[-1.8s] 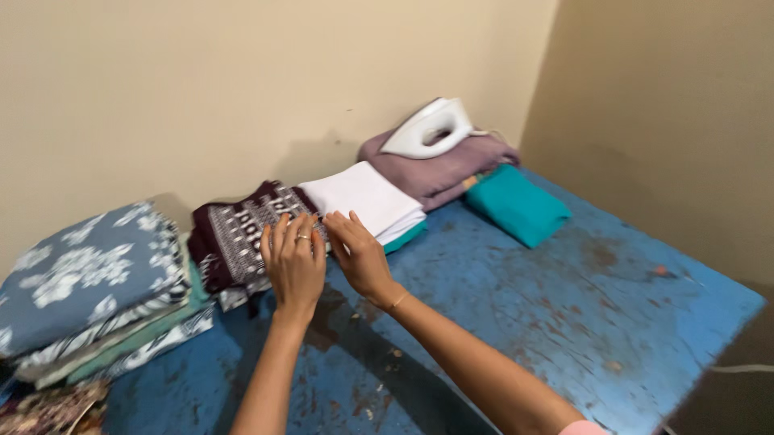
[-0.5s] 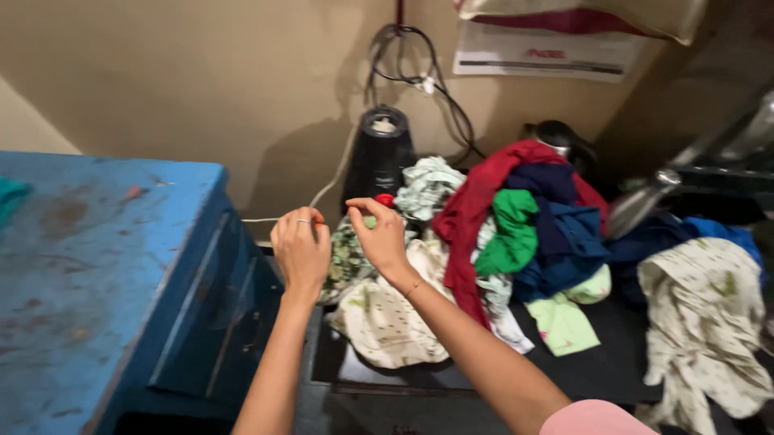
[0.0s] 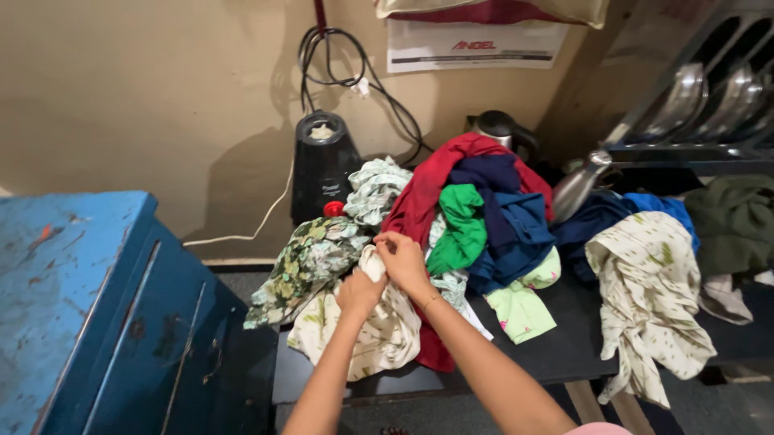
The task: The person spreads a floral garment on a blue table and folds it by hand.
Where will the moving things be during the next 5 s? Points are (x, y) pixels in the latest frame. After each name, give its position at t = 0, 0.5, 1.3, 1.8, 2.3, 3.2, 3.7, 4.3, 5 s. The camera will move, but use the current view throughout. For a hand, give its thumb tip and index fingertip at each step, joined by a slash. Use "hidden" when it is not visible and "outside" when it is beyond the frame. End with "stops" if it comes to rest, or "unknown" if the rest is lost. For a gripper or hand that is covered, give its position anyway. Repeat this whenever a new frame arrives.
cream garment with green floral print: (375, 329) (370, 295) (300, 225) (106, 217) outside outside outside outside outside
left hand: (385, 276)/(365, 281) (357, 225)/(369, 235) (275, 152)/(264, 130) (70, 226)/(56, 199) outside outside outside outside outside
right hand: (379, 243)/(377, 240) (361, 223)/(360, 221) (317, 171)/(319, 146) outside outside outside outside outside outside

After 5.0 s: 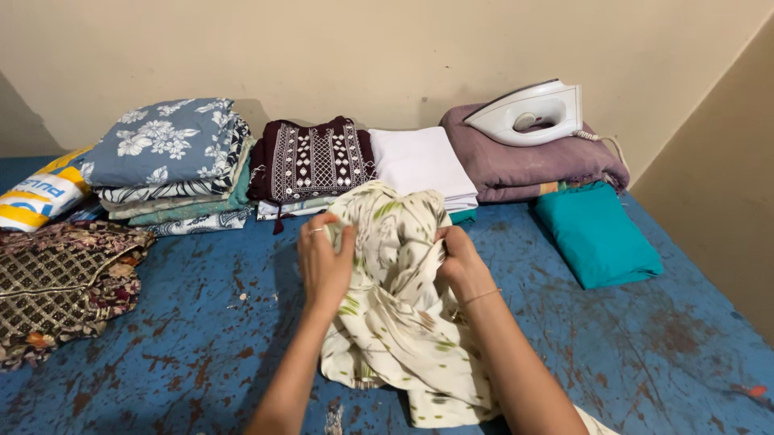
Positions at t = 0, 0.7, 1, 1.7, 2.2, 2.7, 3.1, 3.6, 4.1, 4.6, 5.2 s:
cream garment with green floral print: (393, 296) (385, 280) (401, 287) (406, 273) (397, 248) (381, 281) (396, 261) (380, 288) (408, 324) (416, 289) (414, 281)
left hand: (349, 229)/(338, 225) (249, 220)/(258, 209) (315, 219)/(318, 204) (324, 247)/(299, 240) (305, 208)/(266, 179) (331, 239)/(290, 212) (325, 268)/(299, 259) (222, 231)/(206, 226) (423, 307)/(398, 299) (265, 275)/(272, 260) (426, 316)/(431, 321)
right hand: (432, 234)/(417, 226) (477, 209)/(485, 214) (462, 210)/(468, 187) (459, 197)/(437, 201) (478, 212)/(522, 175) (424, 228)/(433, 197) (355, 314)/(344, 292) (555, 217)/(534, 228) (450, 312)/(470, 298) (574, 306)/(582, 293) (469, 311)/(473, 309)

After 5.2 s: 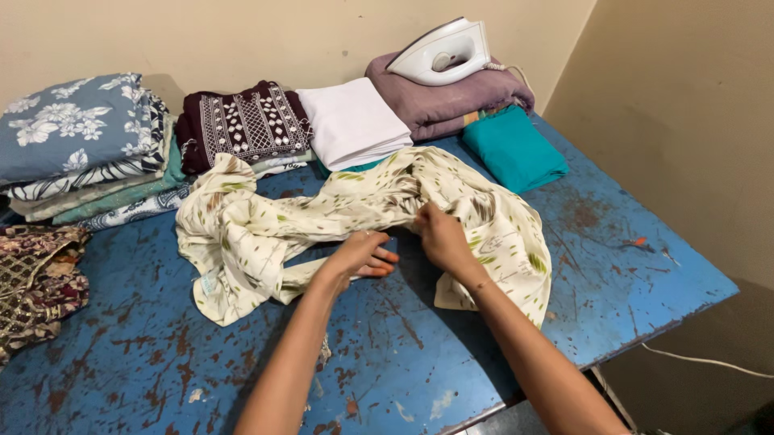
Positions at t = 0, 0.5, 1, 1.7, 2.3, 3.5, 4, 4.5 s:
cream garment with green floral print: (369, 205) (377, 198) (375, 212) (369, 223) (375, 275) (368, 270) (364, 269) (399, 271)
left hand: (384, 231)/(390, 238) (268, 205)/(276, 196) (319, 213)/(333, 199) (226, 218)/(250, 195) (233, 260)/(250, 233) (326, 287)/(301, 266) (211, 332)/(173, 313) (116, 316)/(140, 304)
right hand: (419, 219)/(422, 218) (508, 191)/(517, 186) (398, 249)/(397, 276) (468, 185)/(451, 181) (505, 242)/(492, 238) (366, 244)/(364, 244) (282, 381)/(274, 332) (259, 273)/(261, 265)

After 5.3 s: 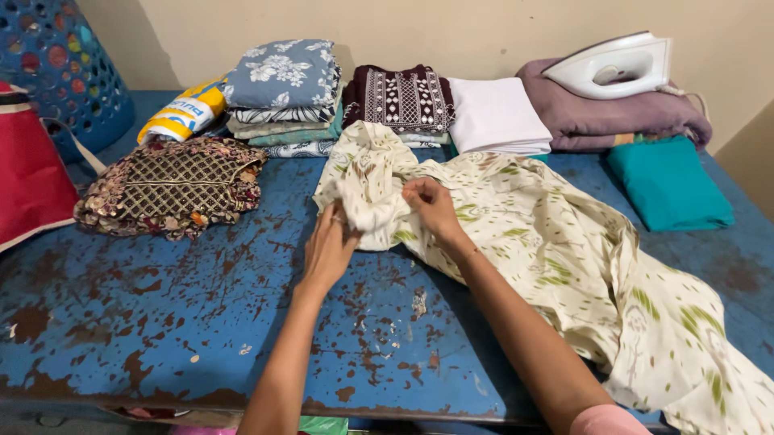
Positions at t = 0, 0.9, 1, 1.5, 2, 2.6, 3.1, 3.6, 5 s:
cream garment with green floral print: (520, 242) (541, 233) (541, 235) (533, 233) (481, 248) (466, 242) (471, 257) (472, 243) (504, 215)
left hand: (359, 234)/(342, 211) (358, 130)/(380, 138) (357, 131)/(382, 142) (365, 217)/(353, 205) (282, 228)/(275, 210) (390, 270)/(395, 257) (491, 217)/(487, 191) (479, 185)/(474, 190) (590, 275)/(585, 270)
right hand: (406, 192)/(406, 191) (397, 214)/(395, 184) (425, 177)/(414, 171) (403, 229)/(410, 213) (407, 293)/(404, 252) (490, 273)/(478, 255) (600, 291)/(647, 277) (703, 250)/(716, 236) outside

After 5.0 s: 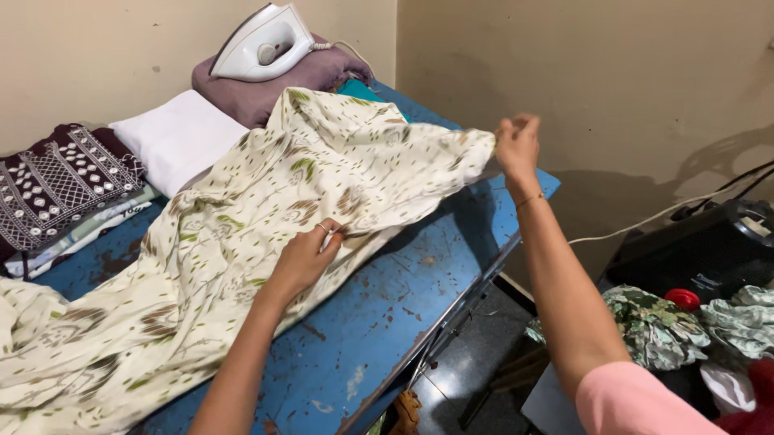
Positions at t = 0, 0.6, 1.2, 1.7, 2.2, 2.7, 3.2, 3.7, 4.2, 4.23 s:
cream garment with green floral print: (248, 236) (276, 240) (284, 222) (277, 231) (275, 234) (280, 231) (279, 238) (279, 238) (285, 230) (286, 231)
left hand: (340, 238)/(339, 235) (422, 263)/(429, 239) (434, 217)/(426, 218) (387, 240)/(386, 236) (397, 260)/(400, 238) (408, 260)/(399, 250) (417, 299)/(437, 278) (436, 292)/(433, 267) (496, 273)/(482, 232) (498, 274)/(484, 232)
right hand: (500, 128)/(511, 126) (495, 190)/(501, 178) (491, 157)/(499, 152) (492, 163)/(503, 169) (499, 180)/(505, 174) (502, 171)/(506, 170) (499, 188)/(512, 181) (511, 178)/(522, 176) (494, 192)/(500, 199) (495, 194)/(501, 200)

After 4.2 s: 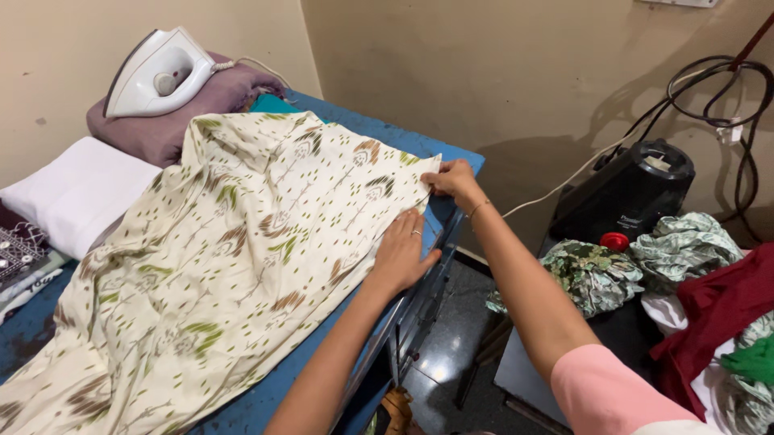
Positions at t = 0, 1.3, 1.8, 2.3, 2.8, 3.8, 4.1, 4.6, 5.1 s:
cream garment with green floral print: (218, 256) (182, 301) (185, 309) (151, 322) (159, 327) (214, 302) (214, 301) (218, 300) (225, 290)
left hand: (437, 252)/(418, 215) (149, 433)/(130, 418) (212, 400)/(204, 393) (214, 416)/(207, 409) (212, 420)/(204, 417) (271, 329)/(268, 326) (279, 330)/(273, 324) (330, 354)/(328, 334) (350, 313)/(338, 315)
right hand: (425, 175)/(432, 180) (216, 392)/(205, 376) (233, 372)/(248, 355) (298, 325)/(310, 310) (282, 347)/(301, 318) (285, 342)/(304, 334) (291, 365)/(301, 355) (347, 322)/(343, 315) (425, 212)/(430, 198)

